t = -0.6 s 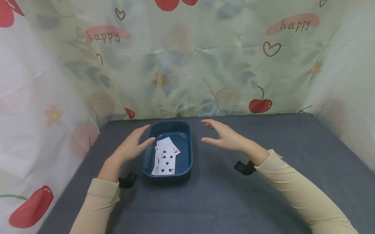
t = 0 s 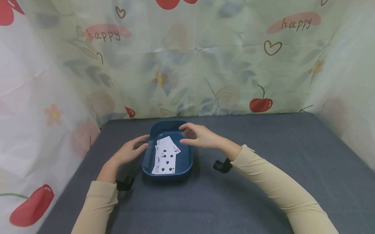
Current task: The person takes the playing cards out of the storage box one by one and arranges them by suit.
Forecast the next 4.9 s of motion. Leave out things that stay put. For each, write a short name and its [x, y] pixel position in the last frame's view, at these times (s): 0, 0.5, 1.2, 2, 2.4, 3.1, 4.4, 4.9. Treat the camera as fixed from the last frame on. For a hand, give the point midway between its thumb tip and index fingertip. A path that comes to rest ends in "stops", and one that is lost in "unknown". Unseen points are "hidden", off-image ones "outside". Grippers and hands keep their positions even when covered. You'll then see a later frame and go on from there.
five of spades card: [168, 162] [168, 162] [168, 162] [168, 162] [169, 162] [168, 154] [219, 128] [224, 133]
right hand: [181, 135] [167, 135] [158, 135] [162, 151] [164, 153] [161, 142] [213, 118] [218, 122]

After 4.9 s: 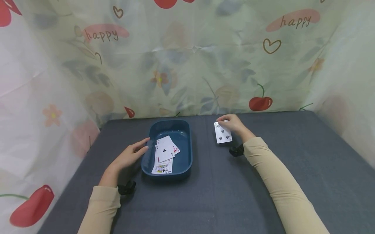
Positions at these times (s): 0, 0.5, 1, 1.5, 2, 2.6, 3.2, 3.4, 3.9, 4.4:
five of spades card: [223, 132] [220, 136] [217, 136] [214, 133] stops
right hand: [217, 121] [215, 126] [212, 126] [210, 125] [212, 122] [215, 119] [201, 114] [193, 116] [172, 123] [159, 129]

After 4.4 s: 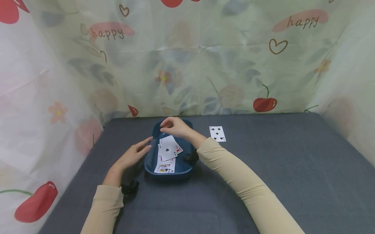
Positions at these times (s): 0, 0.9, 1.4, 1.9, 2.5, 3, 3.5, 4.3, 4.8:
ace of clubs card: [168, 150] [167, 150] [167, 150] [167, 150] [169, 144] [181, 134] [195, 131] [234, 127] [239, 131]
right hand: [162, 128] [165, 142] [167, 145] [167, 145] [167, 133] [180, 122] [196, 119] [235, 119] [242, 125]

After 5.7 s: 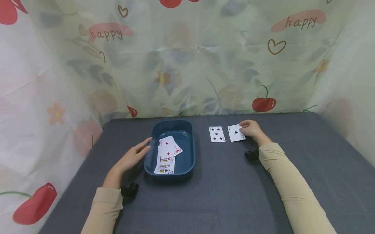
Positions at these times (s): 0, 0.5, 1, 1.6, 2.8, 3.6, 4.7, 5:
two of diamonds card: [168, 148] [168, 148] [168, 148] [168, 148] [167, 148] [167, 149] [170, 136] [181, 131]
right hand: [238, 127] [238, 125] [210, 121] [172, 128] [166, 143] [168, 141] [172, 125] [182, 122]

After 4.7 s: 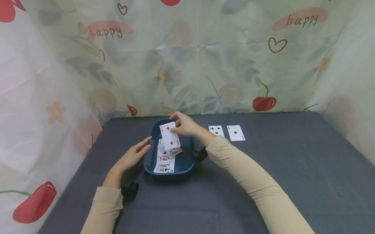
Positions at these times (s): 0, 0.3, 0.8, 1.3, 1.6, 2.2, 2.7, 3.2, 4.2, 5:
two of diamonds card: [170, 135] [181, 131] [212, 128] [237, 126] [247, 127] [255, 130] stops
right hand: [171, 125] [182, 121] [212, 121] [237, 121] [246, 122] [256, 125] [255, 126] [256, 126] [204, 124] [167, 127]

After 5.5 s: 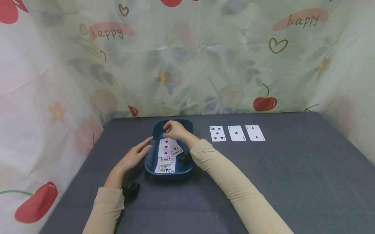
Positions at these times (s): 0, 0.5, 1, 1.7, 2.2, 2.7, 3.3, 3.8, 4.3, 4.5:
three of hearts card: [166, 147] [166, 147] [166, 147] [165, 145] [170, 134] [182, 129] [208, 126] [235, 124] [264, 124] [270, 126]
right hand: [165, 132] [167, 139] [168, 143] [167, 138] [173, 126] [185, 120] [212, 118] [238, 117] [268, 121] [275, 122]

